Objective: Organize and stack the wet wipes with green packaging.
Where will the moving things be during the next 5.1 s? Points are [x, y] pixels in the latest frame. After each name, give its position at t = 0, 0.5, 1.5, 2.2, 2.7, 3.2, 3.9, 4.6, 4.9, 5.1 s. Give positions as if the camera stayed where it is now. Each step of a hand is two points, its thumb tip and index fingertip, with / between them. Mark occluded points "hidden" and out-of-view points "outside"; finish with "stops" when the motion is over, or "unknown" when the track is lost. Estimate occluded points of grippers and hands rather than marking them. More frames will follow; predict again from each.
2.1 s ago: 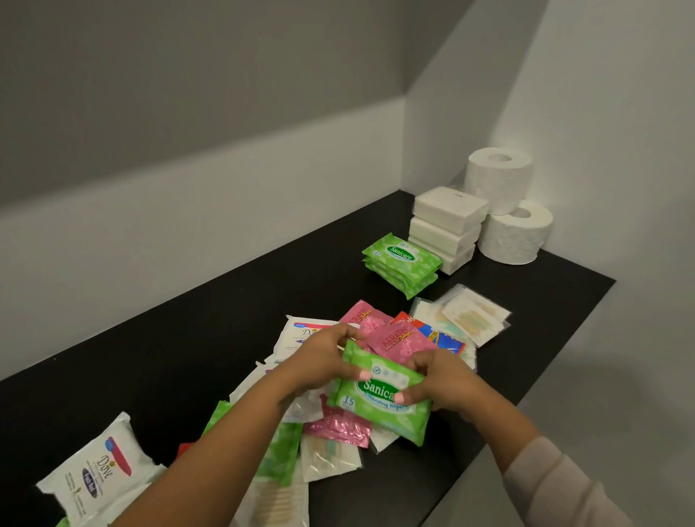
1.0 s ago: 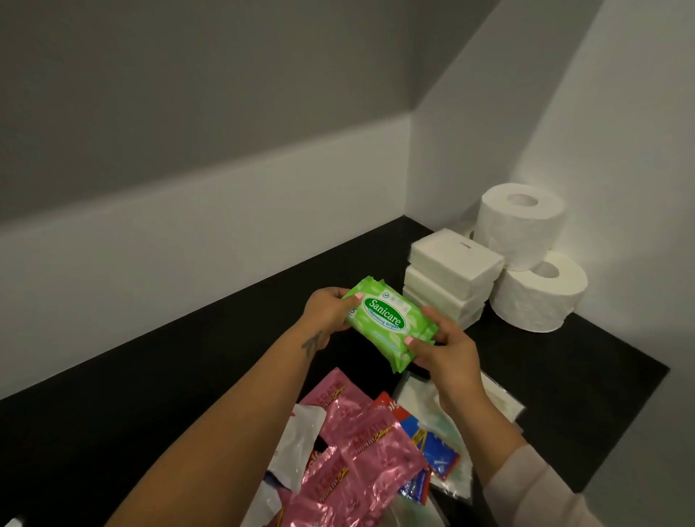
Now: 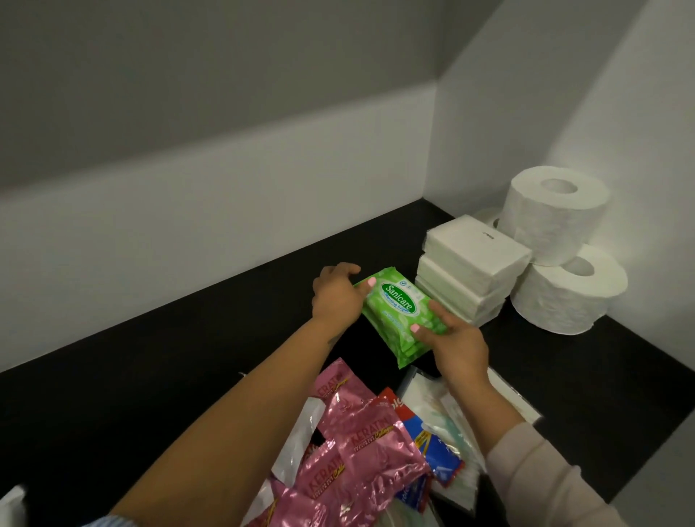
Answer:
green Sanicare wipes pack: outside outside outside outside [70, 513] [273, 390] [397, 292] stops
left hand: [371, 278]/[356, 268] [243, 383]/[247, 358] outside/[112, 495] outside/[107, 525] [49, 483]/[72, 466] [255, 362]/[254, 363] [372, 274]/[369, 266] [369, 278]/[353, 262] [318, 301]/[314, 281] [243, 341]/[245, 317]
right hand: [410, 322]/[427, 296] [339, 397]/[352, 359] outside outside/[162, 517] [134, 514]/[168, 485] [293, 416]/[321, 375] [404, 309]/[419, 285] [406, 305]/[427, 283] [360, 320]/[366, 313] [292, 349]/[295, 342]

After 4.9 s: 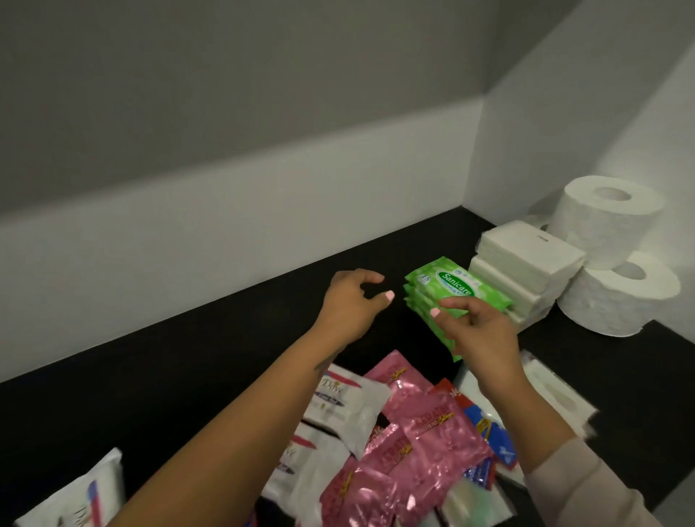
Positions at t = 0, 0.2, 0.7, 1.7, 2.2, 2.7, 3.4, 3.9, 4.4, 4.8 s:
green Sanicare wipes pack: outside outside outside outside outside outside [126, 510] [316, 369] [437, 279] [456, 275]
left hand: [391, 292]/[383, 274] [330, 323]/[329, 302] [157, 437]/[165, 408] [153, 516]/[172, 501] outside/[170, 511] [161, 520]/outside [188, 362]/[188, 375] [314, 341]/[314, 328] [414, 259]/[404, 262] [438, 261]/[426, 259]
right hand: [432, 309]/[437, 304] [377, 331]/[377, 325] [222, 430]/[223, 425] outside [209, 495]/[225, 452] [214, 498]/[236, 442] [216, 473]/[233, 448] [348, 376]/[356, 362] [450, 297]/[471, 281] [468, 286]/[487, 269]

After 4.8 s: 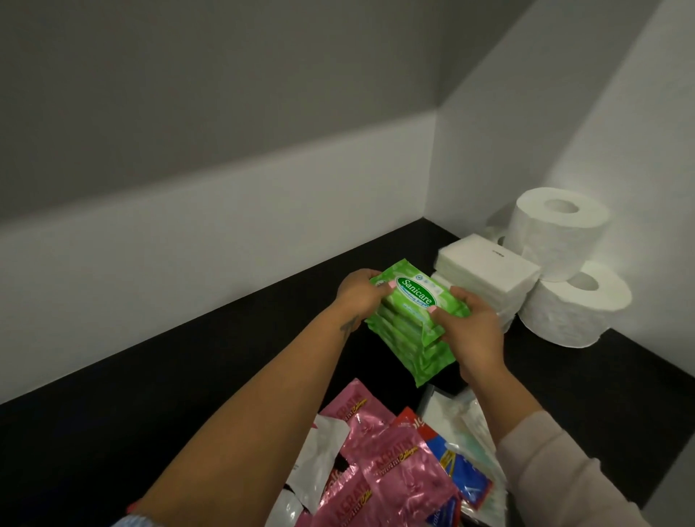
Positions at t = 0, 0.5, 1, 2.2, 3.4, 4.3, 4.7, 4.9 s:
green Sanicare wipes pack: hidden hidden hidden outside outside [375, 294] [418, 280] [417, 288]
left hand: [396, 281]/[386, 278] [394, 282]/[370, 269] [274, 343]/[279, 325] outside outside [358, 270]/[353, 280] [412, 256]/[390, 263] [410, 264]/[391, 273]
right hand: [428, 307]/[447, 287] [423, 312]/[453, 288] [334, 374]/[359, 335] outside outside [368, 337]/[393, 274] [415, 303]/[431, 265] [410, 310]/[428, 274]

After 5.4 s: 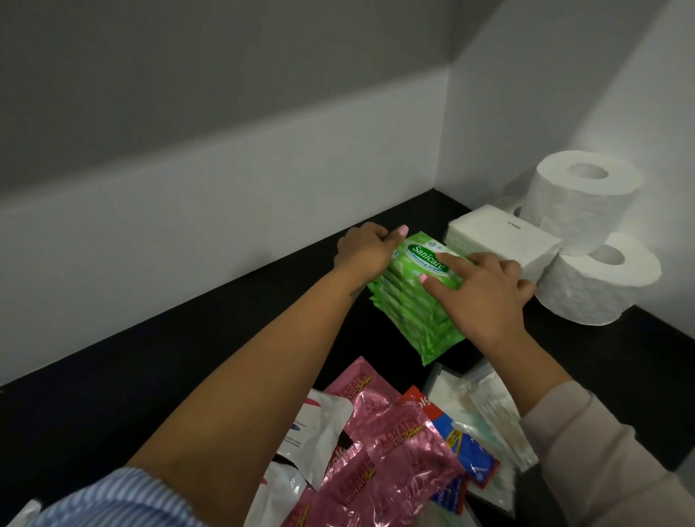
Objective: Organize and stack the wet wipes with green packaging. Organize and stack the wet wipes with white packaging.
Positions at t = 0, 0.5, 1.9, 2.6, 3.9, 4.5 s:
white Dove wipes pack: [312, 431] [312, 431] [304, 343] [346, 346] [333, 357] [333, 357]
white Dove wipes pack: [274, 494] [274, 494] [274, 494] [274, 494] [231, 496] [235, 467]
left hand: [410, 224]/[396, 244] [307, 330]/[297, 310] [295, 326]/[278, 315] [332, 325]/[336, 296] [217, 428]/[229, 399] [203, 436]/[206, 402]
right hand: [423, 271]/[438, 250] [377, 322]/[377, 301] [336, 411]/[336, 402] [341, 381]/[340, 345] outside/[238, 435] outside/[237, 419]

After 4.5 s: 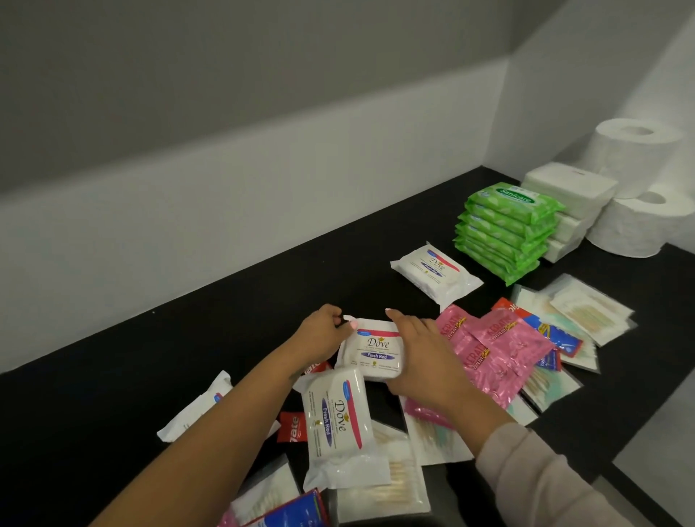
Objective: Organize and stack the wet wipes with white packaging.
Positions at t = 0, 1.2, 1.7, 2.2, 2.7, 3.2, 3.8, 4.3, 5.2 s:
white Dove wipes pack: [375, 349] [437, 254] [437, 260] [436, 258] [433, 264] stops
white Dove wipes pack: [339, 422] [339, 422] [339, 422] [339, 422] [339, 422] [339, 420] [342, 418] [364, 352] [435, 239]
left hand: [353, 323]/[341, 307] [420, 241]/[412, 248] [424, 247]/[413, 252] [419, 243]/[393, 241] [373, 277]/[362, 269] [332, 361]/[332, 350] [320, 374]/[318, 367] [330, 308]/[331, 319] [396, 209]/[395, 230]
right hand: [380, 379]/[387, 303] [439, 262]/[467, 248] [448, 286]/[451, 253] [438, 266]/[455, 249] [418, 291]/[441, 266] [349, 393]/[364, 394] [339, 424]/[359, 403] [372, 374]/[380, 369] [450, 254]/[459, 252]

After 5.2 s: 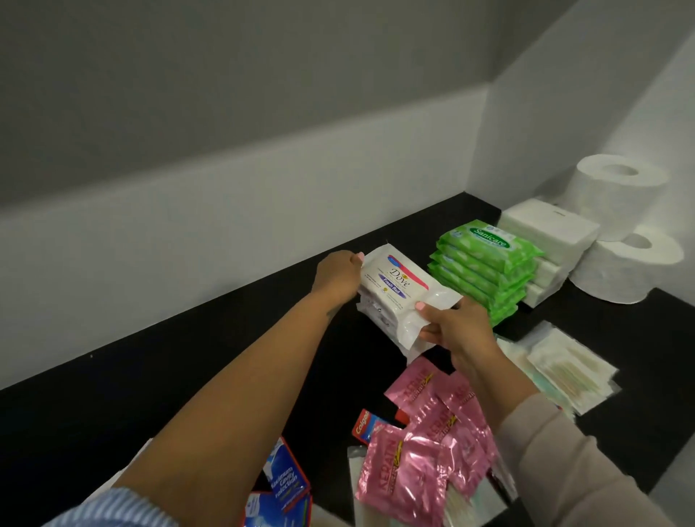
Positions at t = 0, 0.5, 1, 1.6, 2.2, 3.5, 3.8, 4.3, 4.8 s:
white Dove wipes pack: [130, 483] [130, 483] [130, 483] [130, 483] [130, 483] [181, 491] [239, 429] [366, 301] [410, 267]
left hand: [359, 250]/[359, 272] [389, 265]/[382, 271] [387, 259]/[370, 262] [297, 327]/[298, 316] [208, 523]/[211, 489] [169, 506]/[146, 450] [224, 431]/[219, 399] [341, 267]/[347, 280] [392, 238]/[392, 242]
right hand: [414, 305]/[426, 301] [421, 305]/[432, 302] [425, 304]/[441, 305] [392, 368]/[408, 362] [317, 511]/[336, 487] [197, 481]/[221, 459] [234, 449]/[263, 406] [387, 303]/[403, 289] [417, 262]/[440, 263]

